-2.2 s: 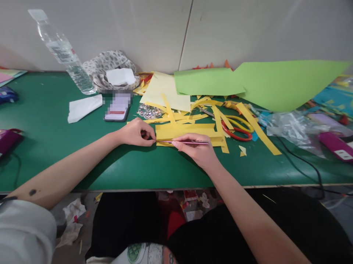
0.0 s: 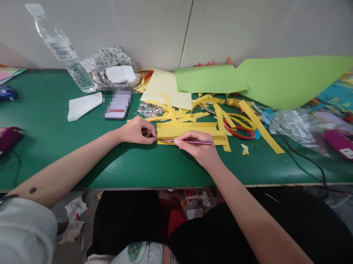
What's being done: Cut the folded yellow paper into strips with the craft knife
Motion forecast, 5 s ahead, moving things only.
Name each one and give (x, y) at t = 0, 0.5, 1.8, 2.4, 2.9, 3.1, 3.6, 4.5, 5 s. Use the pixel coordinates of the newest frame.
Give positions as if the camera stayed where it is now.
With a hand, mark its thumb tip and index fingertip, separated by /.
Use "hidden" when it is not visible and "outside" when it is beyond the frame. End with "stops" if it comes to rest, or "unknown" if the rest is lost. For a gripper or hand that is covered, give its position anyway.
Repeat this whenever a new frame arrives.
pink craft knife: (188, 142) (187, 142) (197, 141) (210, 141) (225, 141) (235, 141) (259, 138) (193, 144) (192, 144)
right hand: (175, 141)/(176, 142) (175, 141)/(177, 143) (184, 140)/(187, 142) (196, 140)/(198, 141) (212, 139)/(215, 140) (221, 139)/(224, 139) (246, 134)/(251, 136) (192, 139)/(188, 143) (187, 142)/(189, 146)

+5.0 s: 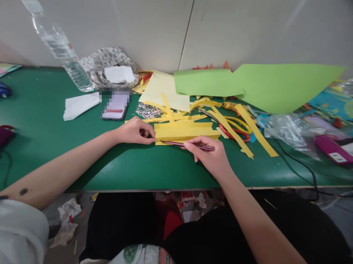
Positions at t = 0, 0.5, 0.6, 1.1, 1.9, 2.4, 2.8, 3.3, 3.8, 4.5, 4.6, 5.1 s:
pink craft knife: (190, 146) (191, 147) (189, 146) (190, 146) (214, 143) (242, 140) (238, 141) (234, 144) (194, 144) (214, 150) (218, 152) (238, 155)
left hand: (154, 140)/(153, 140) (154, 140)/(153, 140) (154, 140)/(153, 140) (154, 140)/(153, 140) (154, 140)/(152, 140) (154, 140)/(151, 141) (153, 140)/(150, 140) (158, 136)/(162, 126) (159, 140)/(164, 133) stops
right hand: (185, 143)/(187, 148) (187, 144)/(189, 149) (185, 145)/(187, 150) (187, 144)/(189, 150) (209, 140)/(213, 144) (233, 135)/(235, 140) (231, 136)/(234, 141) (223, 139)/(226, 145) (189, 141)/(189, 146) (211, 147)/(211, 152) (215, 147)/(215, 153) (233, 151)/(233, 156)

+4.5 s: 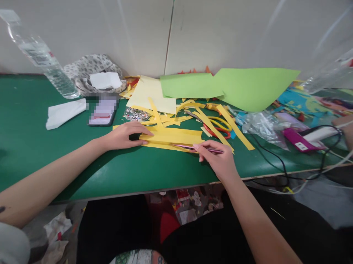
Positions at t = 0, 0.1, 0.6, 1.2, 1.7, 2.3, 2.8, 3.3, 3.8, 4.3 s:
pink craft knife: (197, 148) (202, 149) (219, 151) (241, 157) (216, 150) (213, 150) (231, 153) (240, 153) (212, 149) (236, 151)
right hand: (194, 145)/(195, 150) (198, 145)/(199, 151) (214, 148)/(215, 152) (238, 153)/(240, 156) (210, 147)/(212, 151) (208, 147)/(210, 152) (226, 149)/(227, 153) (233, 149)/(235, 152) (210, 146)/(213, 151) (232, 148)/(234, 152)

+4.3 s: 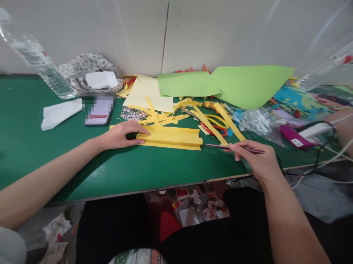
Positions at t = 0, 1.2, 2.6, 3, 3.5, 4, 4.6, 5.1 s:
pink craft knife: (233, 148) (183, 144) (232, 151) (238, 143) (187, 145) (186, 146) (184, 145) (192, 146)
right hand: (228, 145)/(230, 149) (180, 142)/(182, 146) (227, 149)/(228, 152) (234, 138)/(237, 140) (186, 142)/(188, 147) (182, 143)/(185, 149) (180, 143)/(183, 148) (187, 142)/(190, 148)

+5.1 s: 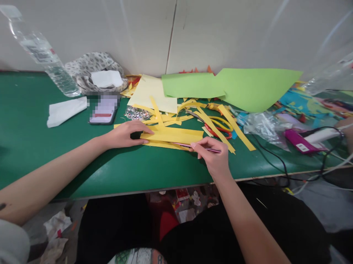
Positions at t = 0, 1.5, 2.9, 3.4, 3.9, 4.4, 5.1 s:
pink craft knife: (196, 147) (185, 148) (189, 150) (197, 152) (191, 153) (192, 152) (220, 136)
folded yellow paper: (172, 136) (175, 135) (175, 134) (175, 133) (175, 133) (176, 131) (175, 126)
narrow yellow paper strip: (172, 147) (173, 149) (173, 151) (174, 151) (172, 149) (175, 147) (178, 135)
left hand: (147, 142)/(152, 134) (152, 147)/(155, 136) (152, 147)/(154, 136) (152, 147)/(154, 136) (152, 142)/(155, 136) (150, 138)/(152, 129) (148, 141)/(150, 142)
right hand: (192, 143)/(194, 150) (180, 146)/(182, 152) (185, 147)/(188, 154) (192, 148)/(195, 155) (188, 152)/(191, 157) (190, 151)/(193, 156) (230, 137)/(214, 133)

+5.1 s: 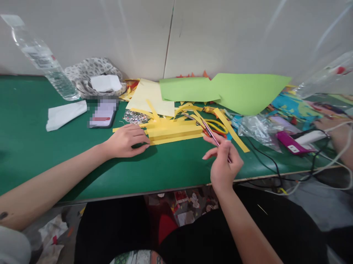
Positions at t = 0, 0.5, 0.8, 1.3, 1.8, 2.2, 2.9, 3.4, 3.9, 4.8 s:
pink craft knife: (215, 139) (164, 142) (163, 144) (184, 126) (217, 125) (177, 122) (194, 131) (182, 138) (174, 141) (173, 143)
folded yellow paper: (173, 130) (174, 128) (173, 127) (159, 119) (188, 119) (176, 130) (173, 143) stops
narrow yellow paper strip: (175, 139) (177, 138) (176, 138) (167, 128) hidden hidden hidden hidden hidden hidden
left hand: (147, 145)/(148, 145) (148, 139)/(142, 137) (145, 132)/(137, 133) (138, 119)/(127, 121) (152, 137)/(144, 136) (147, 130)/(148, 135) (149, 145)/(151, 132) (147, 147)/(151, 134) stops
right hand: (224, 141)/(209, 137) (160, 153)/(160, 156) (160, 154)/(159, 158) (178, 135)/(181, 136) (195, 117)/(210, 122) (181, 140)/(176, 143) (194, 133)/(190, 128) (177, 134)/(174, 140) (170, 137)/(175, 142) (166, 143)/(173, 144)

